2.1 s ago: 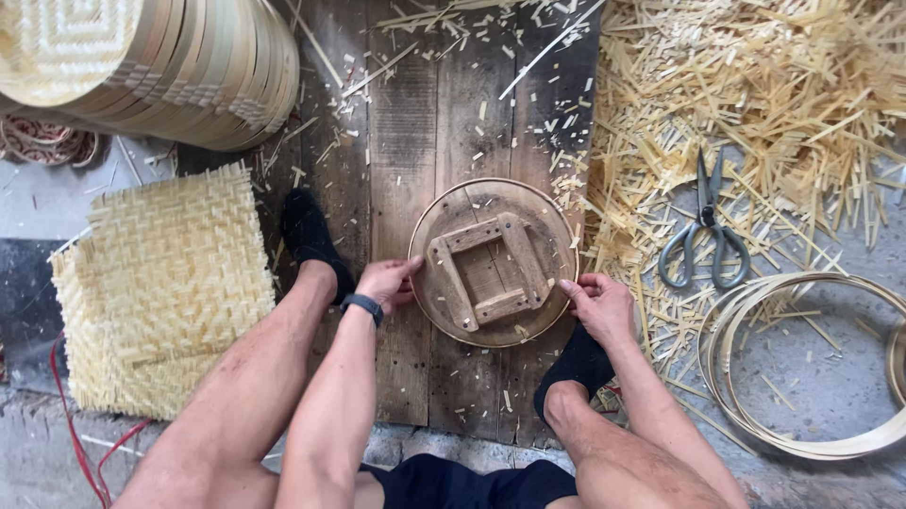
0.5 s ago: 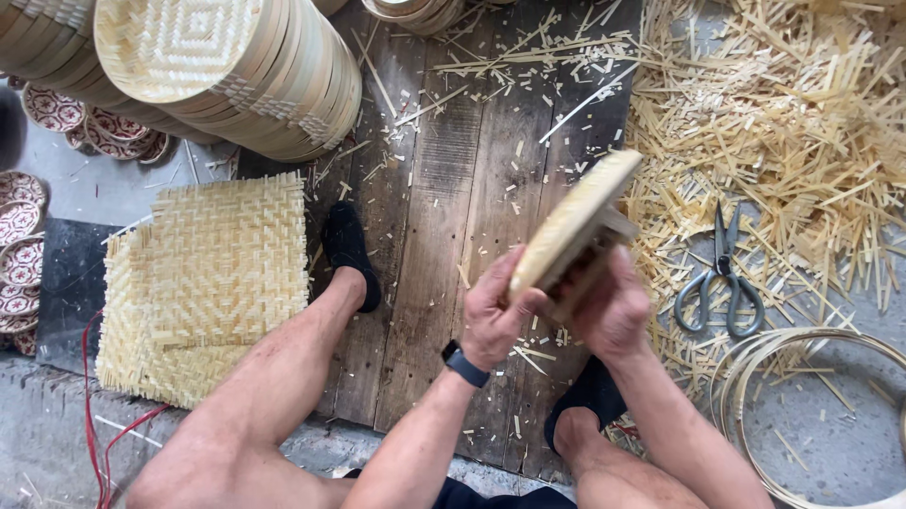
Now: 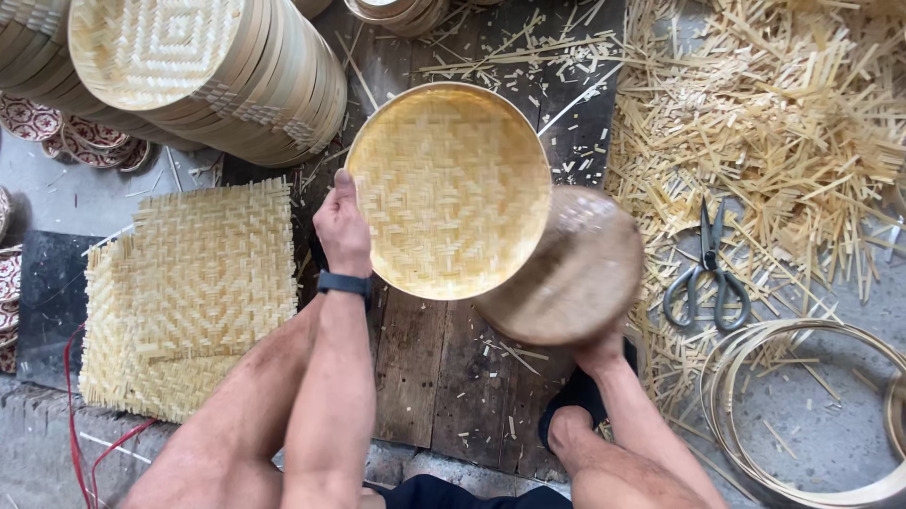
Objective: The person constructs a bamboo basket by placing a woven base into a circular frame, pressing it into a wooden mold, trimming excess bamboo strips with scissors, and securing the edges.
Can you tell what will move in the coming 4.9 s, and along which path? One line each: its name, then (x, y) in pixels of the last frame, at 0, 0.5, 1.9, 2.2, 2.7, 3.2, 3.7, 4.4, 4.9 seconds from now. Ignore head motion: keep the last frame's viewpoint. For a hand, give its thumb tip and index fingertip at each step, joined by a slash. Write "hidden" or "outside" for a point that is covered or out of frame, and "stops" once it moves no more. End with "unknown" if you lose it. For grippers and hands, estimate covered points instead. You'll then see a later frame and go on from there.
round woven bamboo basket: (447, 191) (501, 242) (114, 36) (137, 73) stops
round wooden mold: (562, 266) hidden (510, 250) (510, 250) (510, 250) (510, 250) hidden hidden hidden
square woven bamboo mat: (215, 269) (215, 269) (215, 269) (215, 269) (225, 285) (151, 315) (531, 252) (531, 248) (529, 240)
left hand: (344, 177)/(365, 186) (453, 199)/(434, 187) (196, 90)/(200, 63) (287, 201)/(235, 155) (287, 336)/(277, 320) (158, 370)/(166, 353) (484, 310)/(480, 301) (456, 253)/(445, 250) (461, 263)/(453, 265)
right hand: (611, 291)/(578, 274) (590, 325)/(585, 330) (602, 323)/(597, 331) (619, 310)/(614, 320) (623, 301)/(617, 309) (617, 296)/(617, 304) (652, 259)/(634, 259) (594, 275)/(630, 254) (523, 296)/(530, 255)

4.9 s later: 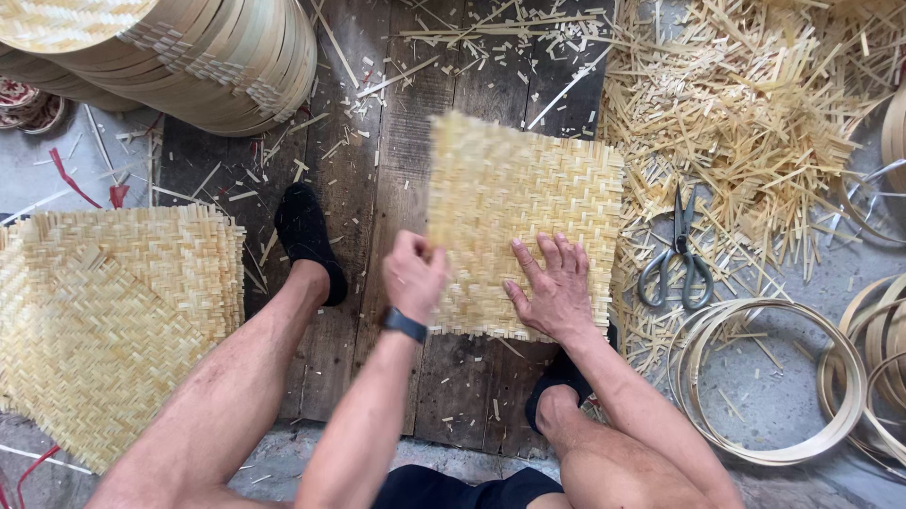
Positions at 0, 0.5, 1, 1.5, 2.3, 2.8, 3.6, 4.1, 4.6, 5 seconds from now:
square woven bamboo mat: (521, 229) (521, 228) (508, 236) (499, 229) (526, 254) stops
thin bamboo hoop: hidden hidden hidden (818, 391) (723, 310) (635, 482) (619, 473) (563, 203) (539, 250) (527, 294)
left hand: (445, 250)/(436, 253) (437, 248)/(430, 248) (431, 249)/(417, 237) (424, 241)/(386, 216) (686, 443)/(712, 368) (538, 337)/(560, 347) (541, 252)/(532, 319) (361, 169)/(396, 181) (382, 163)/(400, 190) (419, 177)/(409, 213)
right hand: (508, 285)/(517, 244) (507, 288)/(514, 246) (624, 283)/(641, 264) (727, 389)/(735, 381) (683, 442)/(774, 385) (594, 384)/(609, 362) (548, 325)/(557, 315) (800, 195)/(777, 150) (709, 201)/(692, 169) (666, 228)/(642, 207)

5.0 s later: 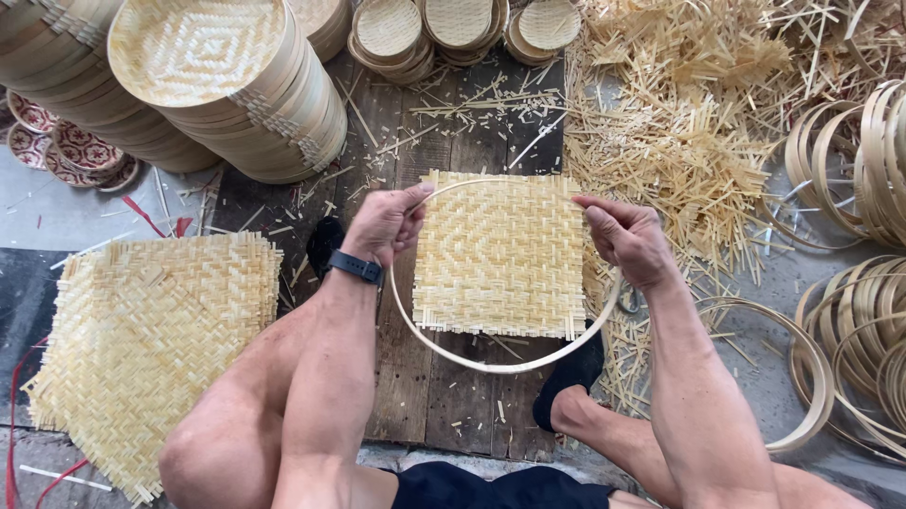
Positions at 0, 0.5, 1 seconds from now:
thin bamboo hoop: (504, 273) (508, 212) (499, 245)
left hand: (423, 186)/(415, 213) (397, 198)/(415, 217) (415, 236)/(414, 233)
right hand: (594, 215)/(577, 206) (617, 208)/(606, 201) (576, 245)/(582, 235)

